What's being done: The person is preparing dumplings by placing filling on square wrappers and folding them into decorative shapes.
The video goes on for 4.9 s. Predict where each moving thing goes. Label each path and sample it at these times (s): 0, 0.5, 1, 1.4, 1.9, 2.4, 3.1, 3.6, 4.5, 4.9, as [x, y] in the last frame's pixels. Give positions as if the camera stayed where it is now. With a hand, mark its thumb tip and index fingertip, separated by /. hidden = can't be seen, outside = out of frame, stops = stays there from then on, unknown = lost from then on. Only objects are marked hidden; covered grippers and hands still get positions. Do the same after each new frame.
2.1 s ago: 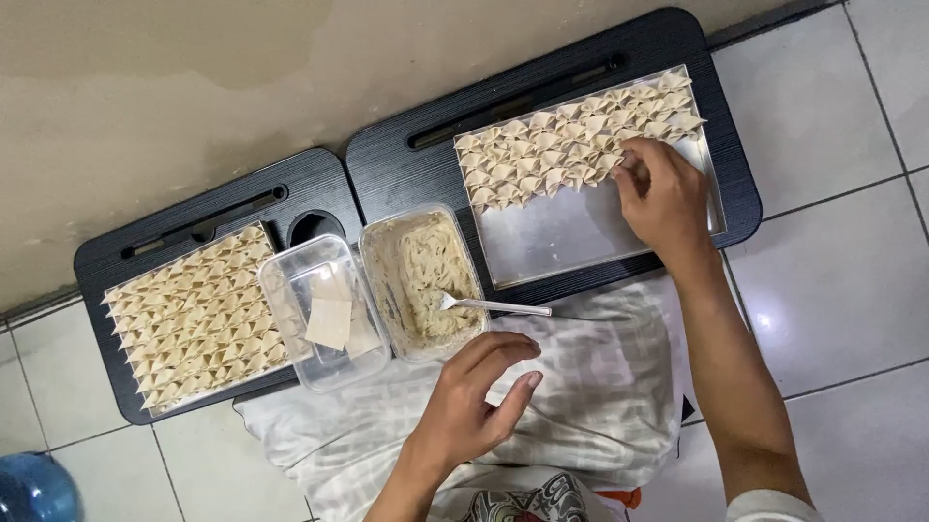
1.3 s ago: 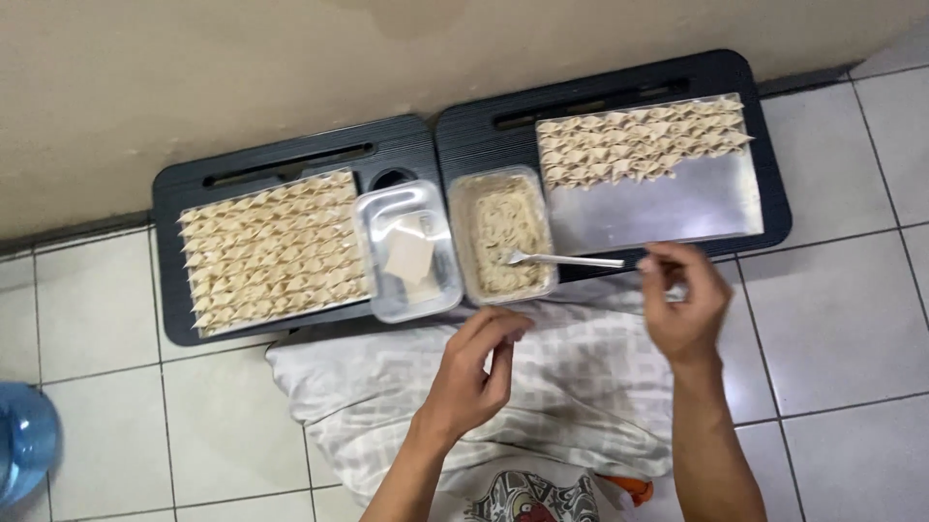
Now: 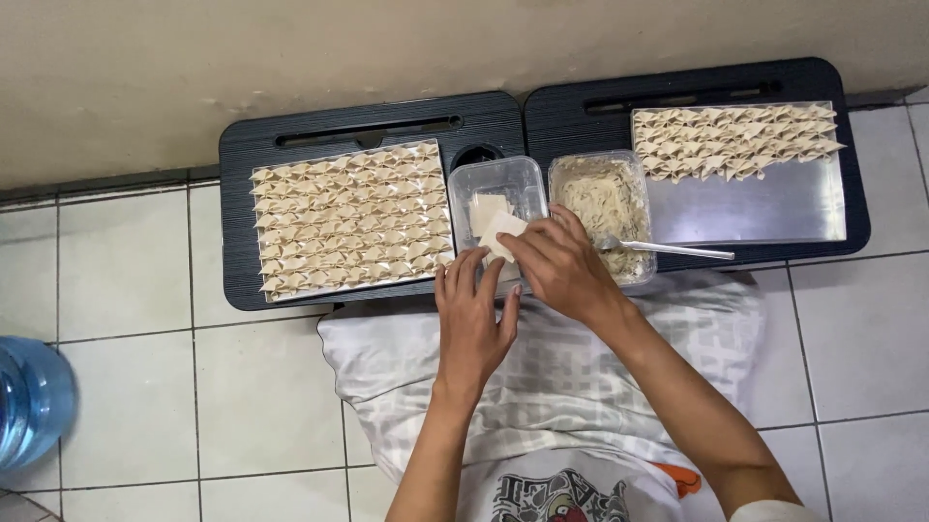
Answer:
metal fork: [663, 248] [663, 248] [663, 248] [663, 248] [652, 245] [636, 253] [652, 252] [648, 205] [678, 207] [657, 213]
square dumpling wrapper: [504, 235] [514, 254] [559, 296] [541, 276] [528, 275] [527, 275] [542, 271] [555, 256] stops
left hand: [517, 288]/[504, 259] [513, 281]/[487, 247] [551, 295]/[562, 287] [529, 277]/[539, 275] [517, 274]/[529, 273] [517, 273]/[530, 274] [532, 271]/[542, 274] [544, 260]/[556, 265] stops
right hand: [517, 249]/[502, 237] [533, 244]/[526, 230] [583, 279]/[581, 254] [664, 245]/[669, 226] [698, 258]/[698, 239] [639, 261]/[632, 246] [664, 254]/[650, 249] [646, 204]/[637, 200] [679, 196]/[662, 201] [649, 209]/[639, 212]

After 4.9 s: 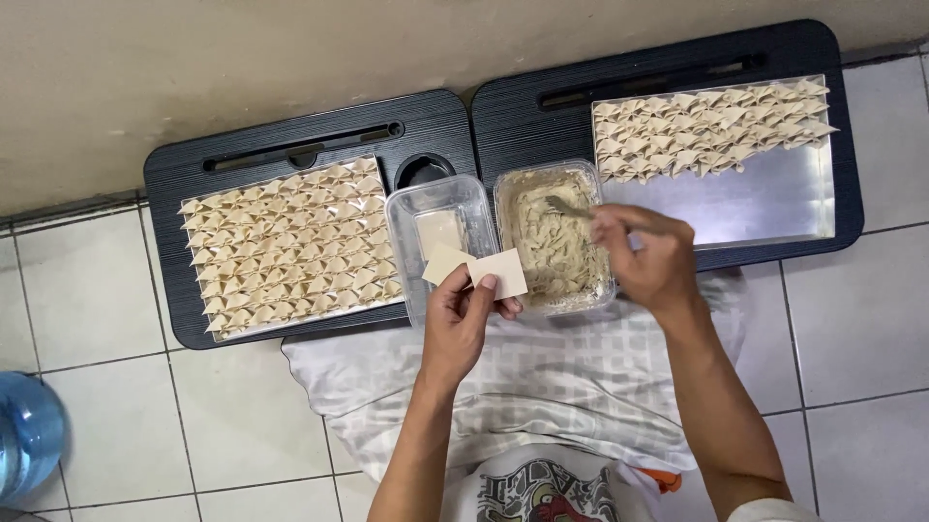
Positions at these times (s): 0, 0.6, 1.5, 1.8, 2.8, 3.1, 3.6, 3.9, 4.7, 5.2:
metal fork: [610, 218] [649, 250] [605, 243] [592, 230] [625, 288] [623, 307] [623, 294] [649, 316] [654, 381] [647, 375]
square dumpling wrapper: [498, 276] [503, 279] [491, 286] [489, 284] [503, 302] [496, 305] [501, 316] [491, 317] [503, 325] [500, 323]
left hand: [492, 277]/[507, 279] [490, 287]/[516, 293] [481, 293]/[501, 283] [481, 289]/[500, 278] [484, 309]/[504, 336] [480, 313]/[504, 328] [482, 321]/[508, 320] [481, 327]/[508, 343] [487, 333]/[505, 354] [478, 332]/[498, 351]
right hand: [601, 213]/[591, 215] [688, 222]/[662, 231] [598, 225]/[588, 227] [591, 219]/[581, 221] [667, 259]/[638, 262] [665, 291]/[636, 283] [667, 280]/[644, 277] [689, 304]/[655, 287] [673, 378]/[659, 367] [662, 378]/[647, 359]

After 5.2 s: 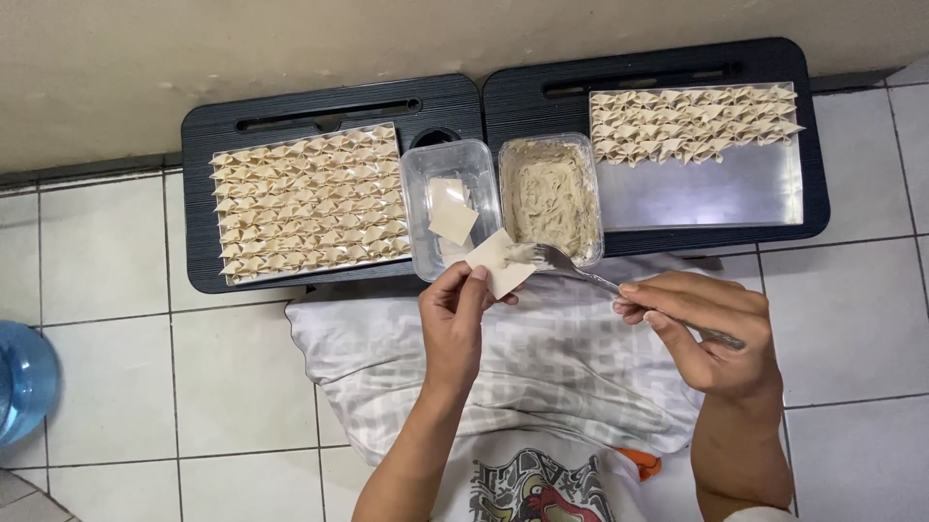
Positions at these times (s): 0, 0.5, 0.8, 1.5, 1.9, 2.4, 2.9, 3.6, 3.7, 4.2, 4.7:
metal fork: [631, 294] [641, 283] [644, 279] [664, 290] [670, 302] [692, 292] [607, 243] [628, 284] stops
square dumpling wrapper: [501, 264] [505, 271] [509, 273] [512, 271] [508, 267] [493, 254] [482, 259] [510, 266] [510, 270] [511, 272] [517, 282]
left hand: [481, 271]/[498, 290] [485, 273]/[516, 271] [492, 270]/[520, 271] [495, 276]/[523, 281] [489, 271]/[518, 282] [475, 262]/[502, 263] [465, 266]/[482, 252] [491, 276]/[521, 282] [492, 283]/[521, 293] [500, 299]/[511, 263] [519, 307]/[512, 264]
right hand: [646, 317]/[632, 295] [664, 294]/[645, 282] [680, 279]/[653, 277] [703, 296]/[670, 281] [702, 302]/[682, 301] [723, 292]/[707, 281] [617, 244]/[606, 238] [516, 314]/[528, 283] [512, 300]/[516, 285] [517, 293]/[521, 293] [530, 303]/[535, 302]

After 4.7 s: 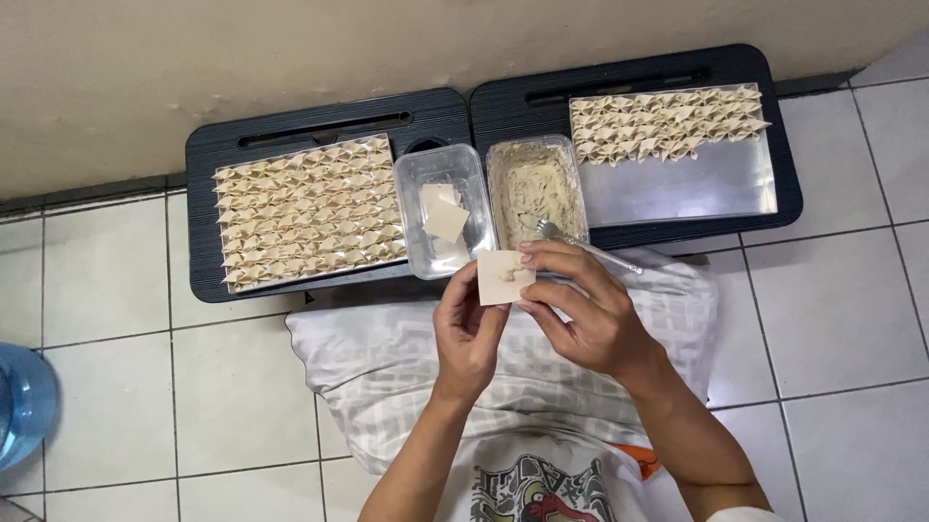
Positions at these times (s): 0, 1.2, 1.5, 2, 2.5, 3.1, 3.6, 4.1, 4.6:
left hand: [509, 302]/[501, 262] [513, 296]/[511, 284] [515, 293]/[515, 285] [517, 288]/[514, 282] [508, 277]/[514, 279] [530, 276]/[532, 281] stops
right hand: [517, 295]/[521, 294] [522, 274]/[526, 267] [527, 272]/[529, 263] [527, 272]/[530, 256] [529, 269]/[529, 254] [533, 265]/[532, 245] stops

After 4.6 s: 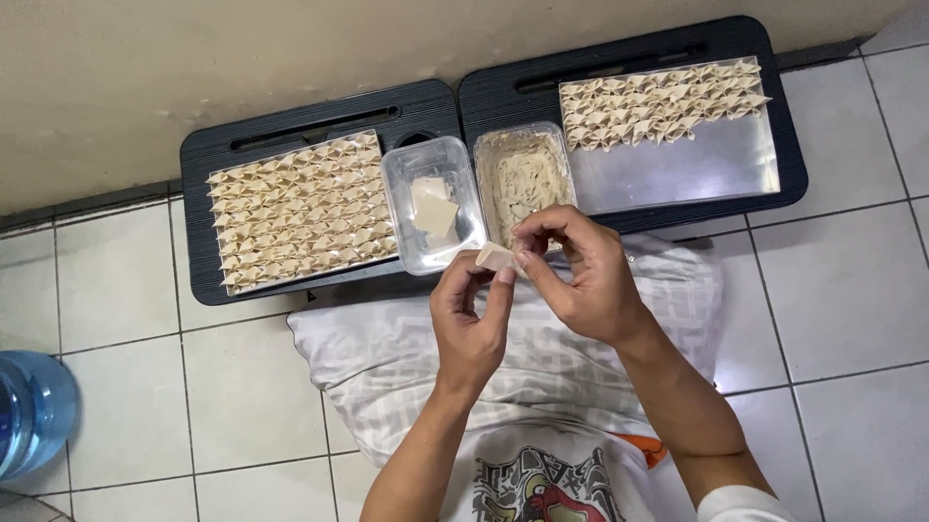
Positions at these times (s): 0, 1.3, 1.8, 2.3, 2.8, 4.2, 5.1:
square dumpling wrapper: [496, 258] [482, 260] [486, 264] [494, 264] [503, 262] [527, 258] [520, 290]
left hand: [511, 266]/[514, 272] [498, 269]/[502, 275] [496, 269]/[502, 273] [505, 266]/[507, 274] [521, 264]/[519, 269] [515, 270]/[511, 269] [518, 298]/[523, 296]
right hand: [516, 254]/[516, 235] [500, 255]/[501, 239] [506, 257]/[507, 242] [516, 260]/[514, 245] [523, 258]/[523, 236] [544, 251]/[545, 225] [538, 275]/[533, 253]

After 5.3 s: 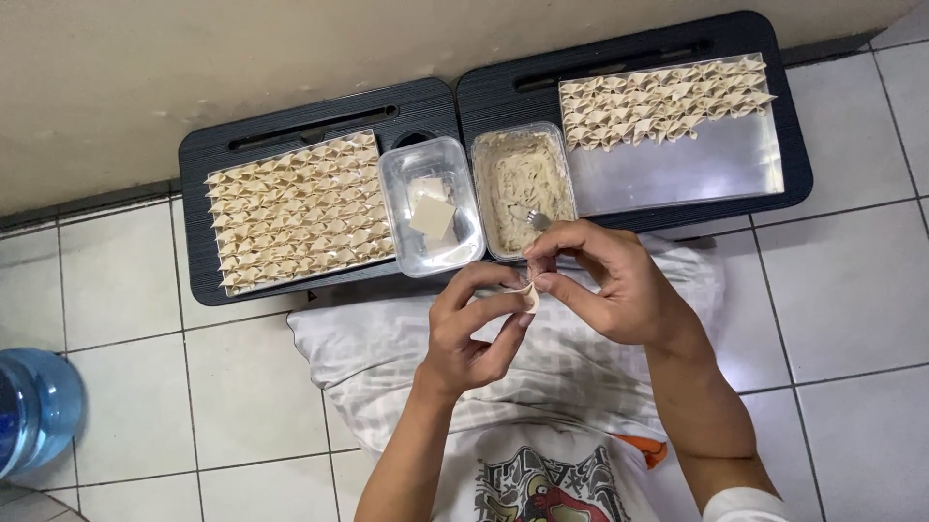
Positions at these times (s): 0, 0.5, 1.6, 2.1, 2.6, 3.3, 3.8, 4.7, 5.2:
square dumpling wrapper: [525, 296] [521, 296] [531, 301] [530, 316] [532, 319] [522, 290] [515, 289] [499, 266] [494, 268]
left hand: [527, 306]/[530, 306] [518, 310]/[522, 297] [517, 305]/[523, 307] [519, 309]/[524, 326] [521, 304]/[527, 323] [527, 302]/[518, 299] [518, 300]/[515, 298] [492, 279]/[485, 281] [492, 279]/[480, 282]
right hand: [539, 279]/[528, 258] [542, 281]/[529, 262] [542, 287]/[536, 255] [539, 307]/[522, 281] [538, 307]/[519, 285] [530, 290]/[529, 263] [525, 290]/[527, 264] [528, 268]/[527, 254] [516, 277]/[517, 259]

